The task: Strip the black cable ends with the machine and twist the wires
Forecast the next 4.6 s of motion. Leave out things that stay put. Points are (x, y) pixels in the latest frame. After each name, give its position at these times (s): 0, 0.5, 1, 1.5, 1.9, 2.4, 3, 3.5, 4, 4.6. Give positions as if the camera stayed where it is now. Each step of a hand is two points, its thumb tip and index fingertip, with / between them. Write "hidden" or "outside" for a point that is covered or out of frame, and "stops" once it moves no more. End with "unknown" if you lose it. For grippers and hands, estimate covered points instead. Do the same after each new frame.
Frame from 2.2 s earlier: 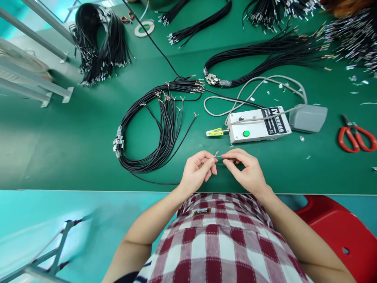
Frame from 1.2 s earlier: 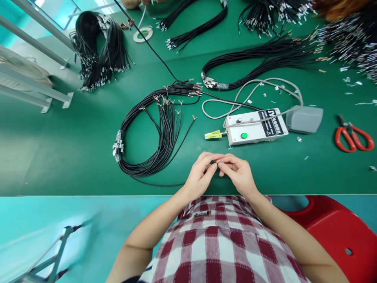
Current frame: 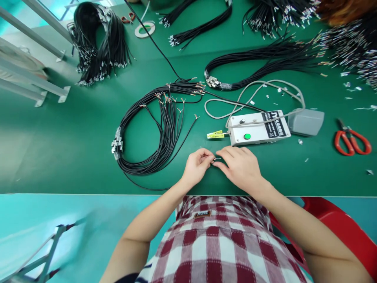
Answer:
taped bundle of black cables: (118, 145) (118, 145) (118, 145) (118, 145) (118, 145) (118, 145) (114, 152) (139, 222) (144, 176) (101, 155)
single black cable: (154, 189) (141, 186) (143, 182) (144, 182) (145, 182) hidden hidden hidden hidden hidden
left hand: (216, 156)/(213, 159) (207, 140)/(203, 143) (205, 134)/(204, 136) (206, 134)/(205, 136) (205, 134)/(204, 136) (159, 112)/(150, 106) (143, 178)/(146, 176) unknown
right hand: (218, 159)/(220, 156) (220, 136)/(218, 131) (220, 132)/(220, 133) (227, 136)/(225, 129) (251, 147)/(248, 146) (240, 160)/(241, 157) (234, 171)/(231, 166) (185, 123)/(168, 134) unknown

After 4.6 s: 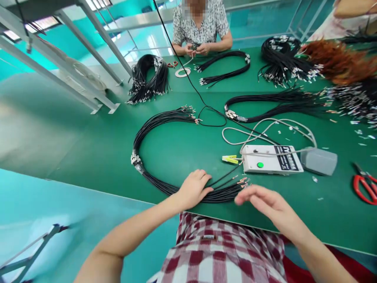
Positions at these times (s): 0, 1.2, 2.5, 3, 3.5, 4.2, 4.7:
single black cable: hidden (201, 194) (192, 196) (192, 196) (192, 197) (191, 198) (189, 199)
left hand: (211, 188)/(211, 182) (200, 188)/(199, 188) (240, 178)/(234, 180) (239, 176)/(235, 182) (238, 176)/(233, 181) (241, 176)/(236, 175) (230, 177)/(230, 182)
right hand: (245, 199)/(236, 200) (250, 199)/(245, 189) (242, 173)/(238, 174) (241, 170)/(239, 169) (239, 175)/(238, 175) (235, 177)/(235, 181) (238, 179)/(236, 180)

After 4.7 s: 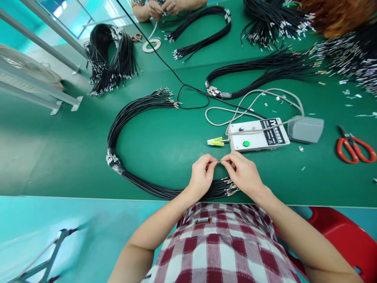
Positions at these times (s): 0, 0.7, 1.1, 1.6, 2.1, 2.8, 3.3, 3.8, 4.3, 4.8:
single black cable: (177, 189) (163, 184) (162, 181) (164, 181) (165, 180) (165, 151) stops
single black cable: hidden hidden hidden hidden hidden (216, 179) (217, 169) (204, 174) (201, 176) (197, 177)
left hand: (217, 161)/(217, 166) (202, 145)/(202, 149) (203, 142)/(203, 145) (205, 142)/(205, 145) (202, 143)/(202, 146) (209, 177)/(209, 175) (218, 175)/(216, 171) (225, 162)/(220, 166) (223, 161)/(224, 155) (220, 158)/(218, 161)
right hand: (225, 162)/(223, 163) (218, 141)/(217, 140) (220, 138)/(220, 143) (226, 141)/(225, 136) (251, 152)/(246, 148) (244, 172)/(239, 170) (239, 162)/(236, 158) (231, 157)/(227, 158) (222, 159)/(223, 163) (227, 160)/(226, 164)

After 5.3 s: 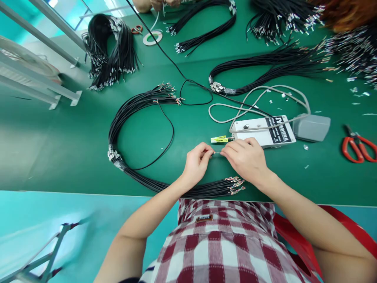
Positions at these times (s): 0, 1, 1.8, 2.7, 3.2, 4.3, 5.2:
single black cable: (191, 173) (186, 175) (189, 158) stops
left hand: (213, 150)/(212, 154) (208, 138)/(208, 141) (155, 109)/(159, 114) (223, 163)/(221, 167) (225, 164)/(219, 167) (222, 163)/(217, 166) (218, 162)/(214, 164)
right hand: (223, 150)/(225, 151) (231, 140)/(228, 134) (251, 167)/(249, 164) (227, 191)/(222, 196) (224, 156)/(223, 158) (223, 161)/(221, 162) (217, 164)/(218, 163)

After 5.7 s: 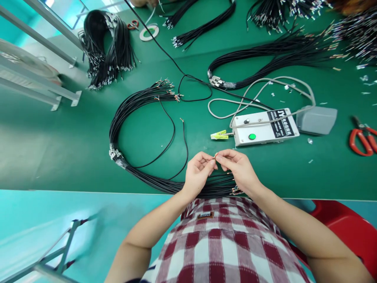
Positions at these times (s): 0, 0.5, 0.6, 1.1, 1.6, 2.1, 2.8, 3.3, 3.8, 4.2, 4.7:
single black cable: (199, 170) (198, 170) (198, 171) (198, 172) (201, 171) (200, 170) (194, 167) (187, 160) (191, 156) stops
left hand: (217, 159)/(213, 162) (216, 159)/(211, 162) (214, 160)/(211, 162) (218, 154)/(215, 156) (223, 156)/(221, 154) (218, 155)/(213, 159) (214, 151)/(210, 156) (211, 141)/(205, 145) (210, 135)/(205, 138) stops
right hand: (214, 157)/(216, 157) (213, 160)/(215, 162) (213, 161)/(215, 163) (214, 160)/(219, 164) (215, 159)/(219, 163) (223, 158)/(222, 161) (223, 155)/(224, 153) (224, 132)/(223, 135) (221, 129)/(221, 138) (218, 132)/(220, 136) (260, 151)/(252, 146)

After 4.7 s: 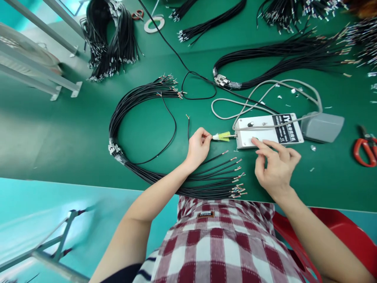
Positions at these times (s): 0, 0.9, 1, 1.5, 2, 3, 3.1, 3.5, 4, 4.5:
single black cable: (194, 157) (186, 146) (184, 147) (163, 148) stops
single black cable: hidden hidden hidden hidden (210, 171) (203, 170) stops
left hand: (211, 137)/(209, 139) (188, 151)/(190, 137) (187, 150)/(189, 138) (176, 140)/(173, 132) (231, 171)/(227, 163) (223, 159)/(222, 165) (223, 160)/(222, 166) (223, 160)/(222, 166) stops
right hand: (262, 156)/(254, 150) (213, 178)/(207, 169) (209, 175)/(201, 164) (208, 178)/(203, 170) (218, 185)/(210, 181) (226, 151)/(221, 154) (224, 153)/(221, 155) (226, 157)/(222, 159) (222, 158)/(221, 158) (220, 158)/(217, 158)

